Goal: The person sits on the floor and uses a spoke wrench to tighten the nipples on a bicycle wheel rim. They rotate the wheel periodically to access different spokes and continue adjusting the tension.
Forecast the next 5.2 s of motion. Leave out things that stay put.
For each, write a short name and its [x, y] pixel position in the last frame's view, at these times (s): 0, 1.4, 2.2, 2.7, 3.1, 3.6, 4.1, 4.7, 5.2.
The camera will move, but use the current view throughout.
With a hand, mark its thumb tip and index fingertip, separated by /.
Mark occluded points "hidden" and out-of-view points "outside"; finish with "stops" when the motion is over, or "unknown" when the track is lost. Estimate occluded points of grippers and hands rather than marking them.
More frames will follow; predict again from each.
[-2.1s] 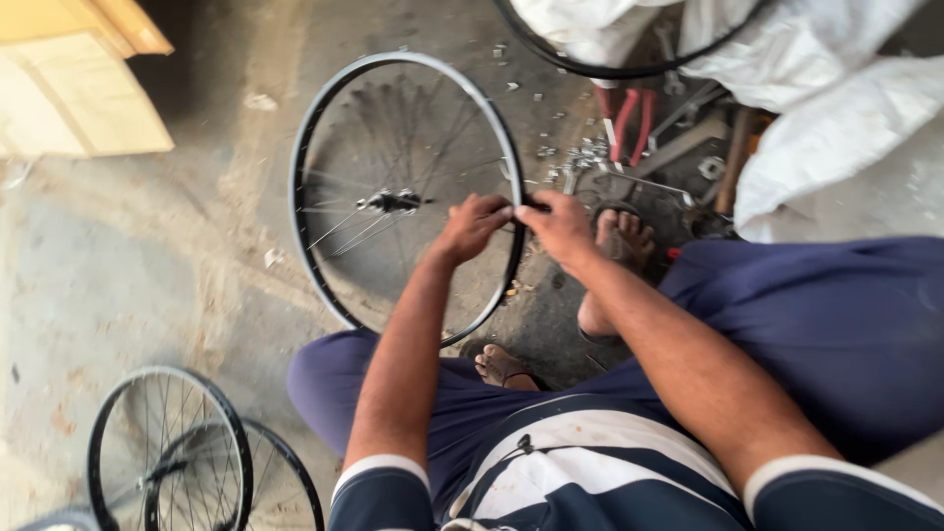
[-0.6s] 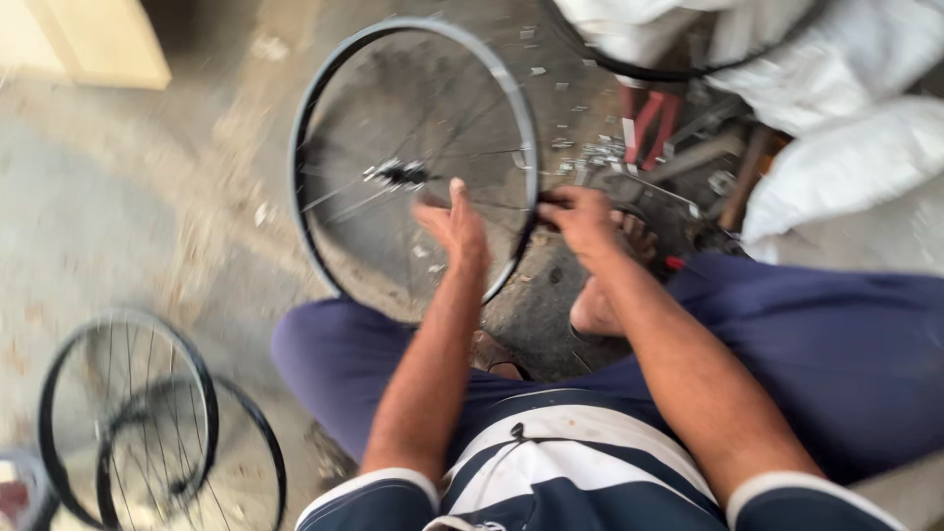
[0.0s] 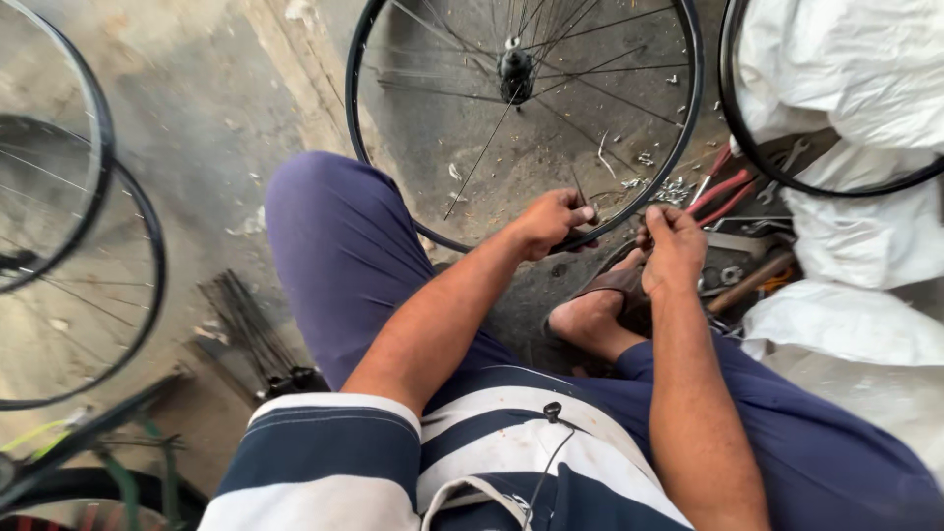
partly laced black bicycle wheel: [522, 86] [528, 81] [530, 79] [531, 83] [532, 97] [540, 102] [535, 108] [532, 112] [526, 115]
left hand: [592, 212]/[591, 215] [631, 202]/[626, 199] [609, 177]/[601, 181] outside outside outside outside outside outside
right hand: [650, 210]/[653, 209] [647, 228]/[666, 215] [617, 213]/[617, 191] [617, 223]/[613, 203] [618, 237]/[615, 217] [628, 236]/[626, 215] [623, 240]/[620, 221] [620, 242]/[618, 225] [613, 244]/[613, 228]

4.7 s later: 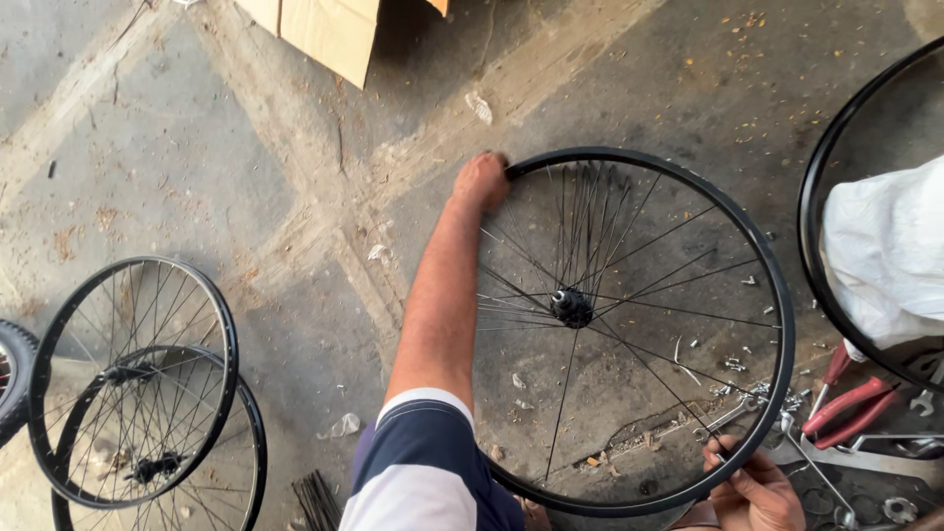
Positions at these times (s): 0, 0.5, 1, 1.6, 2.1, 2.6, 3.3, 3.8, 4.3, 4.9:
partly laced black bicycle wheel: [602, 322] [595, 326] [591, 326] stops
left hand: [504, 177]/[509, 165] [527, 163]/[541, 154] [576, 146]/[599, 144] [651, 156]/[674, 155] [706, 182]/[716, 197] [761, 238]/[768, 253] [759, 241]/[754, 252] [742, 236]/[774, 241] [630, 156]/[649, 159] [587, 145]/[596, 150]
right hand: [734, 467]/[728, 441] [725, 467]/[721, 443] [718, 466]/[715, 442] [717, 467]/[712, 441] [711, 468]/[712, 445] [717, 465]/[714, 441] [713, 466]/[710, 442] stops

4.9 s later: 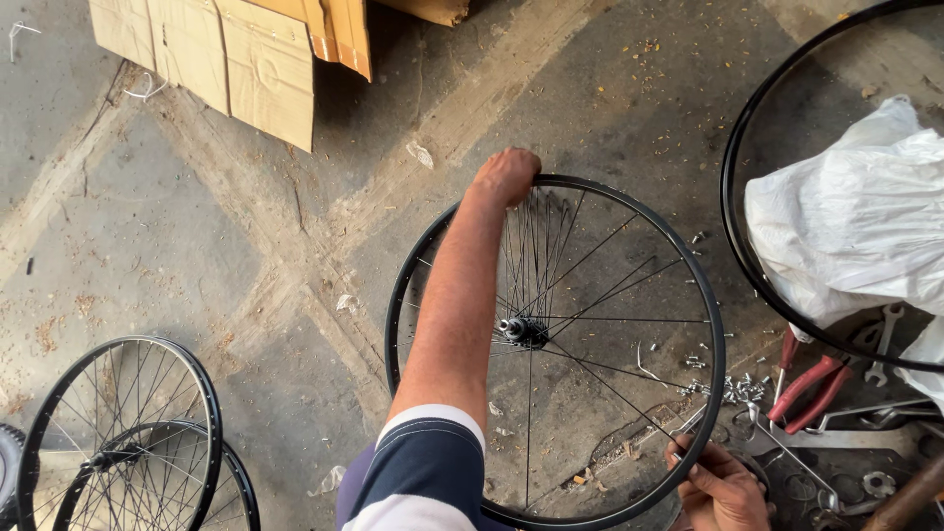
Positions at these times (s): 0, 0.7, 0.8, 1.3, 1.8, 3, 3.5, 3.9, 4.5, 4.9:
left hand: [523, 176]/[534, 178] [473, 187]/[482, 185] [470, 190]/[480, 190] [472, 191]/[482, 187] [668, 363]/[678, 347] [669, 409]/[673, 391] [692, 447]/[704, 437] [684, 446]/[707, 449] [682, 444]/[709, 452] [687, 443]/[713, 454]
right hand: [692, 464]/[684, 441] [700, 464]/[690, 440] [702, 463]/[692, 440] [706, 463]/[698, 439] [695, 443]/[687, 421] [676, 403]/[671, 390] [711, 451]/[713, 433] [725, 451]/[731, 433] [718, 460]/[720, 450] [720, 463]/[723, 453]

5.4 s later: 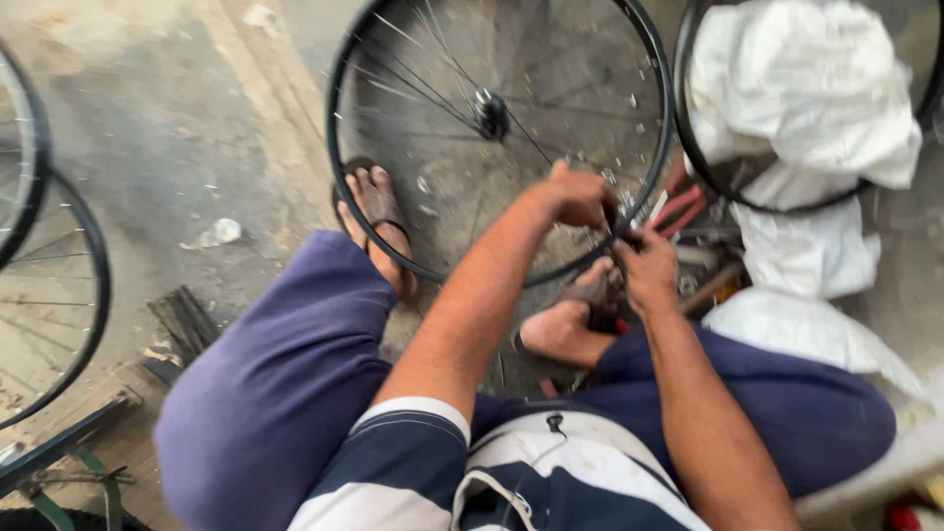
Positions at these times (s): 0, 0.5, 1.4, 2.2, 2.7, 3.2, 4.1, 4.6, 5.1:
left hand: [598, 232]/[609, 227] [613, 217]/[613, 209] [600, 208]/[596, 206] [603, 201]/[599, 198] [609, 201]/[600, 194] [604, 216]/[604, 208] [603, 248]/[579, 235] [581, 254]/[571, 246] [577, 266]/[577, 243]
right hand: [613, 243]/[616, 236] [615, 220]/[620, 208] [605, 218]/[609, 206] [604, 218]/[613, 204] [611, 216]/[611, 198] [614, 222]/[613, 210] [686, 158]/[670, 171] [669, 41]/[674, 27] [639, 27]/outside

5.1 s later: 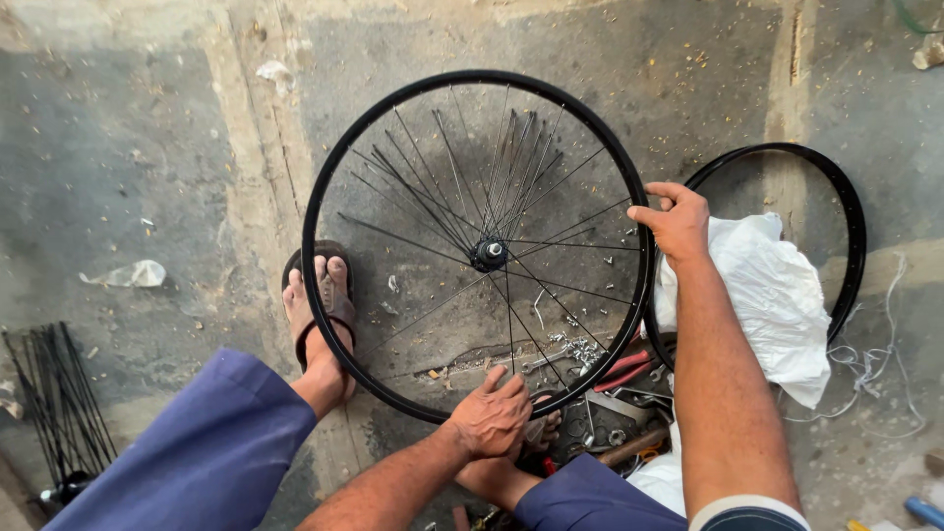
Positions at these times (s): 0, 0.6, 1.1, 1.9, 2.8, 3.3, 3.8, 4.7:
partly laced black bicycle wheel: [479, 249] [479, 252] [479, 254] [491, 243] [501, 270] [498, 259] stops
left hand: [520, 426]/[526, 399] [523, 422]/[533, 397] [520, 425]/[537, 391] [548, 404]/[545, 389] [457, 361]/[442, 354] [525, 351]/[516, 358] [431, 229]/[443, 220] [457, 289]/[448, 273]
right hand: [632, 216]/[645, 192] [634, 200]/[641, 178] [609, 164]/[615, 143] [636, 328]/[641, 311] [476, 401]/[476, 398] [506, 374]/[492, 376] [491, 388]/[474, 392] [500, 386]/[484, 388]

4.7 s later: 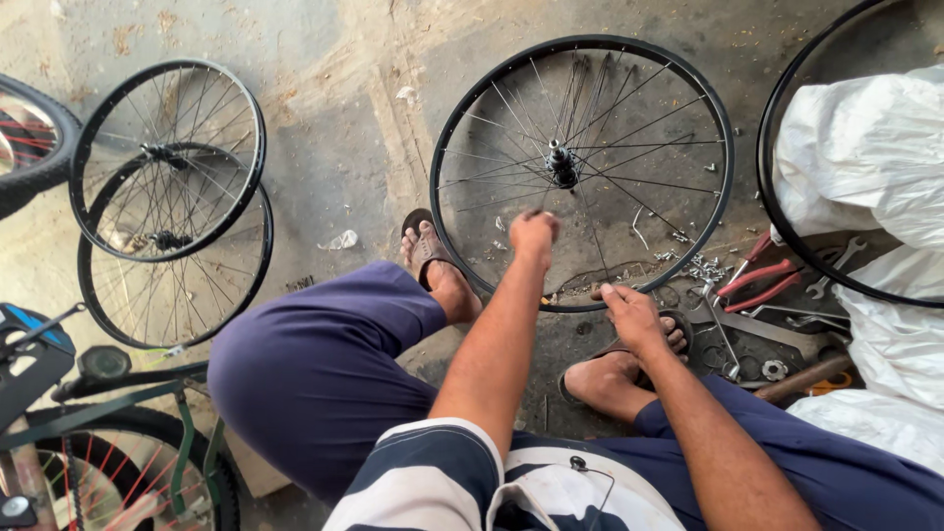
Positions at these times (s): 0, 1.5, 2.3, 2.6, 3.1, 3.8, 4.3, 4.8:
left hand: [552, 207]/[544, 198] [671, 267]/[668, 273] [703, 263]/[701, 275] [702, 263]/[700, 277] [693, 260]/[687, 271] [669, 245]/[666, 264] [664, 242]/[661, 260] [661, 245]/[657, 261]
right hand: [605, 288]/[594, 297] [713, 300]/[712, 288] [721, 287]/[722, 279] [717, 291]/[719, 282] [703, 283]/[708, 275] [662, 266]/[668, 251] [678, 260]/[668, 245] [681, 256]/[676, 247]

